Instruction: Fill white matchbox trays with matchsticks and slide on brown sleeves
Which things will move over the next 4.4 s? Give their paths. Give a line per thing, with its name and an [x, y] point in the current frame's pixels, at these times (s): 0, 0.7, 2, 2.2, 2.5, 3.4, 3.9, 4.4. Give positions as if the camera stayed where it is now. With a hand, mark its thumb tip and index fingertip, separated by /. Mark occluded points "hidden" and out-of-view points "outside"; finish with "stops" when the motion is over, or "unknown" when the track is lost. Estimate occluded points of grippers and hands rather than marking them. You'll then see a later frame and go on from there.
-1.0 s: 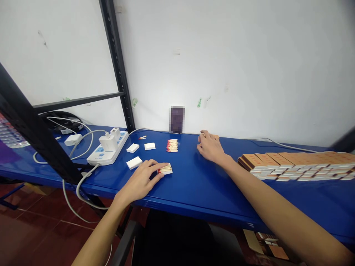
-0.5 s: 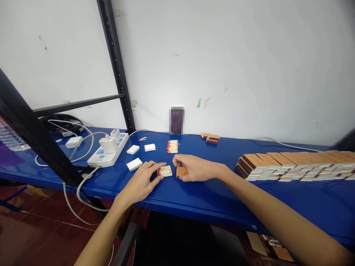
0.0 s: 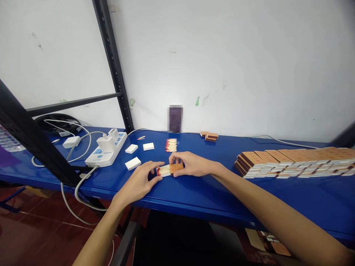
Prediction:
brown matchbox sleeve: [176, 168] [177, 171] [167, 174] [167, 171] [164, 171] [231, 171] [231, 168] [231, 168]
white matchbox tray: [133, 163] [133, 163] [133, 163] [133, 163] [133, 163] [143, 164] [163, 176] [161, 173]
brown matchbox sleeve: hidden hidden hidden hidden hidden [212, 134] [212, 134] [200, 138]
left hand: [162, 176]/[166, 163] [163, 178]/[169, 169] [161, 172]/[164, 171] [160, 171]/[165, 167] [158, 168]/[163, 164] [143, 167]/[145, 161] [162, 180]/[167, 170] [159, 171]/[166, 170]
right hand: [174, 177]/[172, 168] [174, 182]/[172, 170] [165, 183]/[164, 174] [165, 180]/[165, 172] [162, 180]/[165, 174] [218, 168]/[228, 166] [214, 139]/[212, 133] [203, 145]/[197, 135]

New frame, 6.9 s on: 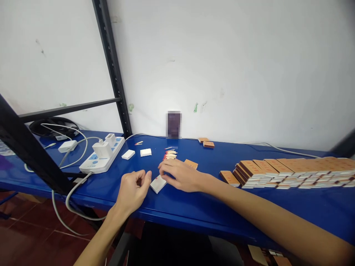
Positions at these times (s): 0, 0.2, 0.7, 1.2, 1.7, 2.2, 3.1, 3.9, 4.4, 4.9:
left hand: [150, 172]/[141, 187] [159, 182]/[154, 176] [161, 186]/[165, 176] [161, 187]/[163, 172] [163, 187]/[167, 175] [163, 187]/[166, 172] [162, 187]/[167, 174] [161, 186]/[164, 170] [159, 185]/[162, 168] [159, 185]/[164, 170]
right hand: [164, 175]/[163, 178] [168, 169]/[166, 170] [169, 167]/[171, 171] [168, 171]/[164, 169] [171, 168]/[170, 170] [171, 167]/[171, 170] [173, 168]/[171, 170] [173, 171]/[174, 172] [170, 171]/[169, 173] [173, 167]/[172, 169]

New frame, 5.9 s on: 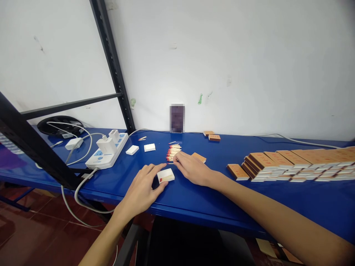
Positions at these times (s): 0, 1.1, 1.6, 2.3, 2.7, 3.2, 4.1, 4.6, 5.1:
right hand: [175, 162]/[175, 165] [173, 164]/[172, 166] [178, 161]/[178, 164] [175, 164]/[174, 166] [178, 162]/[179, 165] [176, 163]/[174, 163] [171, 172]/[170, 174] [175, 171]/[175, 174] [177, 162]/[175, 161]

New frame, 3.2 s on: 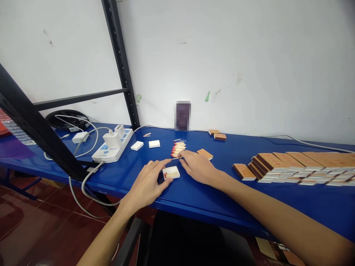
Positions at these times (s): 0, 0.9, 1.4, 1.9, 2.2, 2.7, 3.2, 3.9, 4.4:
right hand: [180, 160]/[178, 160] [176, 169]/[175, 170] [179, 167]/[180, 170] [182, 159]/[180, 158] [182, 157]/[182, 158] [180, 160]/[180, 161] [176, 167]/[175, 169] [178, 164]/[178, 167] [180, 161]/[178, 162]

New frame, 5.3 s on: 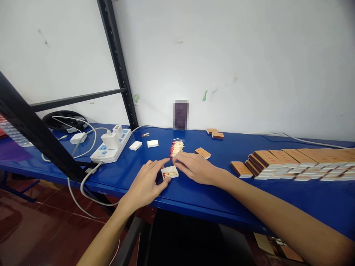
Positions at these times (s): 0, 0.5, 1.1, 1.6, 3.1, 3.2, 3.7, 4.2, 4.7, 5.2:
right hand: [176, 165]/[175, 168] [174, 167]/[176, 172] [181, 158]/[182, 160] [177, 158]/[175, 159] [174, 162]/[175, 163] [176, 157]/[177, 158] [180, 156]/[181, 158] [177, 162]/[178, 164] [180, 155]/[179, 157] [179, 158]/[180, 161]

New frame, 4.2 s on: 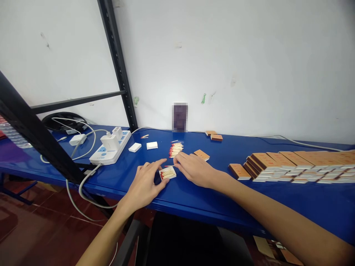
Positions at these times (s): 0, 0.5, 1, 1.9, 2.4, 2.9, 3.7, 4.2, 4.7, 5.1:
right hand: [176, 164]/[177, 166] [179, 158]/[178, 159] [178, 160]/[179, 163] [180, 158]/[182, 160] [179, 160]/[181, 162] [178, 163]/[178, 164] [177, 163]/[177, 164] [176, 167]/[177, 169] [180, 158]/[181, 160] [174, 166]/[174, 169]

